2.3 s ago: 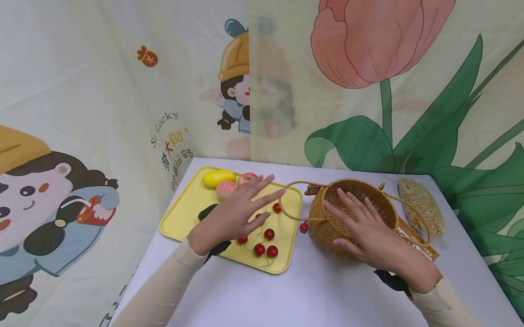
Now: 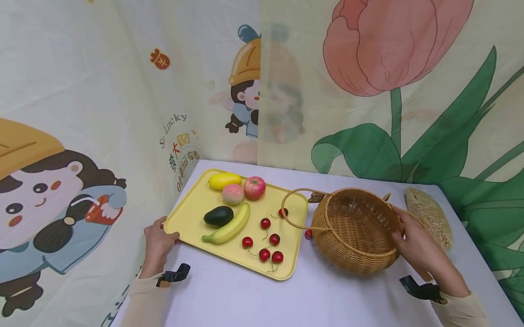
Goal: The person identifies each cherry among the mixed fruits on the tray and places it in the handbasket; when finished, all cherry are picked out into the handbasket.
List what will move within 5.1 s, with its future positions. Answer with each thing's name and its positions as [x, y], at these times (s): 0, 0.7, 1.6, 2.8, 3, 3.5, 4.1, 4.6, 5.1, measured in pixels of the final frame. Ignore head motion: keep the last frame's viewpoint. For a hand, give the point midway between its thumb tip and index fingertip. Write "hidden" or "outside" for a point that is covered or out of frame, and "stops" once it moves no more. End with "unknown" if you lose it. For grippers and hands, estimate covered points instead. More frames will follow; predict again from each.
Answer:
red cherry: [278, 257] [278, 257] [278, 257] [279, 259] [279, 259] [282, 262] [280, 259] [283, 256] [331, 263]
red cherry: [274, 240] [274, 240] [274, 240] [274, 240] [274, 240] [276, 247] hidden hidden [291, 249]
right hand: [394, 220] [394, 222] [276, 267] [267, 258] [272, 260] [277, 266] [277, 264] [281, 263] [324, 273]

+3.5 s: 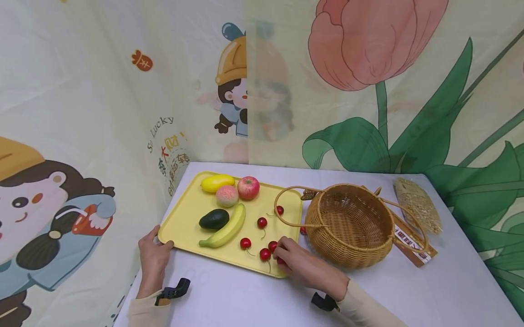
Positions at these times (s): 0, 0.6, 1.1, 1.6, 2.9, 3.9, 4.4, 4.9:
red cherry: [280, 261] [278, 258] [281, 255] [329, 259] [343, 205] hidden hidden hidden
red cherry: [273, 246] hidden hidden [288, 247] stops
right hand: [275, 265] [275, 263] [280, 262] [322, 269] [337, 214] unknown

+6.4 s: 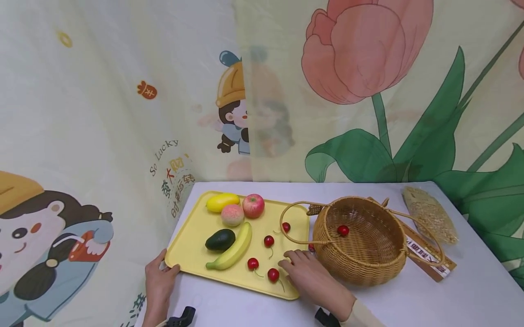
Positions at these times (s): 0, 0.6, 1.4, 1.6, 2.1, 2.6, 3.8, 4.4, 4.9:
right hand: [282, 271] [285, 271] [285, 277] [284, 276] [290, 282] [308, 298] [369, 289] [365, 255] [346, 236]

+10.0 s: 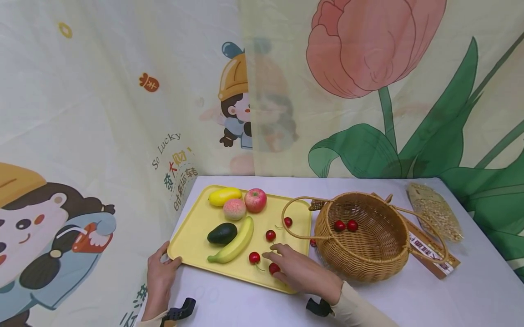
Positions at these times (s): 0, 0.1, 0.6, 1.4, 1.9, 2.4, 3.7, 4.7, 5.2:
red cherry: [274, 269] [274, 269] [272, 268] [274, 268] [286, 275] [298, 279] hidden hidden [365, 232]
right hand: [267, 267] [267, 267] [267, 270] [271, 272] [281, 280] [295, 285] [351, 295] [380, 272] [360, 243]

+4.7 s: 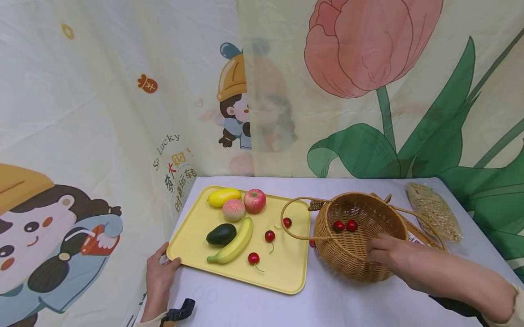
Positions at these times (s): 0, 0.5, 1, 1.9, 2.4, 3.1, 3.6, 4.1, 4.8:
red cherry: hidden [364, 233] hidden hidden hidden hidden [346, 224] stops
right hand: [379, 272] [359, 243] [348, 235] [325, 231] [324, 234] [326, 233] [338, 224] [329, 240] [278, 270]

